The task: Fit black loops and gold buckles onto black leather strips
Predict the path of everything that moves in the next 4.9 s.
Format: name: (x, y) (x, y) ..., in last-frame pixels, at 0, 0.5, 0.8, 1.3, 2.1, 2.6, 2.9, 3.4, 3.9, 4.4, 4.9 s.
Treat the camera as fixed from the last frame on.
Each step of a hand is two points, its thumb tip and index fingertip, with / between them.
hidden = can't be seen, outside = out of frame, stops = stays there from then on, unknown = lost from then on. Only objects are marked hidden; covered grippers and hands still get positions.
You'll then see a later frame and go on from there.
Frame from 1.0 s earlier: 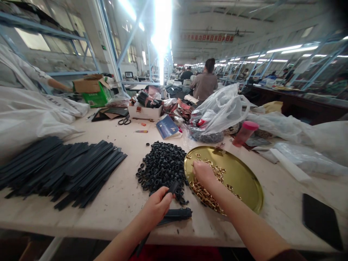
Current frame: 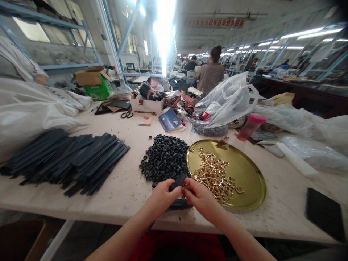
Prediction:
black leather strip: (178, 182) (175, 182) (174, 183) (179, 190) (185, 193) (184, 190) (184, 196) (171, 181) (176, 188) (184, 193) (179, 203)
gold buckle: (184, 188) (183, 185) (182, 187) (185, 186) (181, 193) (178, 193) (174, 195) (176, 194) (177, 193) (179, 193) (183, 195)
black loop: hidden hidden hidden hidden hidden hidden hidden hidden (178, 185) (181, 194) (183, 202)
left hand: (180, 188)/(180, 194) (178, 187)/(178, 192) (176, 188)/(175, 193) (178, 193)/(177, 204) (181, 201)/(181, 208) (181, 195)/(179, 206) (179, 201)/(175, 208) (171, 184)/(170, 189) (179, 189)/(179, 197) (180, 195)/(179, 189) (179, 201)/(177, 201)
right hand: (183, 191)/(180, 188) (181, 191)/(178, 183) (182, 196)/(179, 183) (188, 186)/(187, 183) (184, 191)/(183, 191) (185, 190)/(183, 196) (179, 200)/(181, 202) (182, 177)/(181, 180) (180, 184)/(180, 183) (186, 186)/(183, 193) (182, 209)/(178, 202)

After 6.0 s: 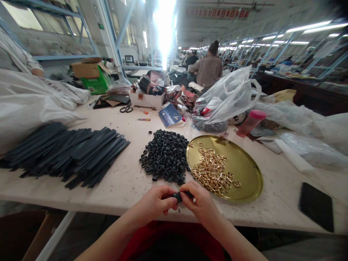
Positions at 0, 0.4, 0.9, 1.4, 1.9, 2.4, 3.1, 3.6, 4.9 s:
black leather strip: (178, 196) (178, 197) (178, 196) (178, 199) (179, 199) (179, 211) (184, 207) (182, 198) (126, 180)
black loop: (179, 196) (178, 197) (177, 195) (176, 198) (178, 198) hidden hidden hidden (129, 164)
black strap with buckle: (178, 198) (178, 198) (178, 198) (178, 198) (178, 198) (178, 198) (178, 198) (181, 204) (122, 187)
left hand: (176, 203)/(180, 204) (178, 202)/(182, 202) (178, 202)/(184, 202) (177, 204)/(179, 203) (179, 208)/(184, 199) (178, 216)/(178, 227) (180, 211)/(180, 221) (175, 203)/(176, 198) (117, 152)/(117, 153)
right hand: (183, 194)/(181, 195) (183, 196)/(182, 196) (183, 195)/(181, 194) (182, 199)/(180, 203) (183, 201)/(179, 199) (185, 208)/(179, 206) (191, 203)/(185, 201) (192, 194)/(189, 195) (189, 196)/(187, 197)

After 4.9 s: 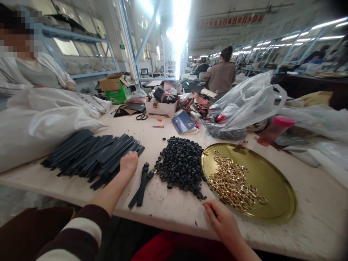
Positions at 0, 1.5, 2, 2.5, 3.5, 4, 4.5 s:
black leather strip: hidden (197, 199) (196, 207) (202, 197) (208, 188) (202, 195) (207, 193)
gold buckle: hidden hidden hidden hidden (213, 183) (206, 190) (203, 197)
left hand: (135, 157)/(135, 157) (191, 202)/(193, 212) (192, 208)/(191, 218) (196, 196)/(194, 205) (204, 192)/(204, 197) (208, 196)/(206, 200) (206, 197)/(202, 204)
right hand: (206, 207)/(204, 208) (206, 193)/(202, 191) (200, 204)/(197, 200) (221, 178)/(221, 179) (213, 181)/(214, 187) (210, 188)/(210, 188) (210, 190)/(208, 199)

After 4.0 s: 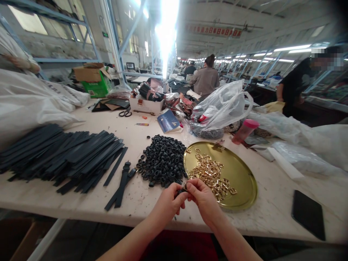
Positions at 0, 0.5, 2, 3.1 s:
black leather strip: (182, 191) (186, 189) (178, 185) (178, 188)
gold buckle: (185, 186) (182, 193) hidden hidden
black loop: hidden hidden (186, 175) (181, 186)
left hand: (186, 192)/(185, 196) (184, 193)/(181, 199) (178, 190)/(178, 191) (180, 191)/(180, 197)
right hand: (189, 183)/(189, 184) (188, 186)/(187, 194) (186, 173)/(187, 178) (185, 188)/(183, 182)

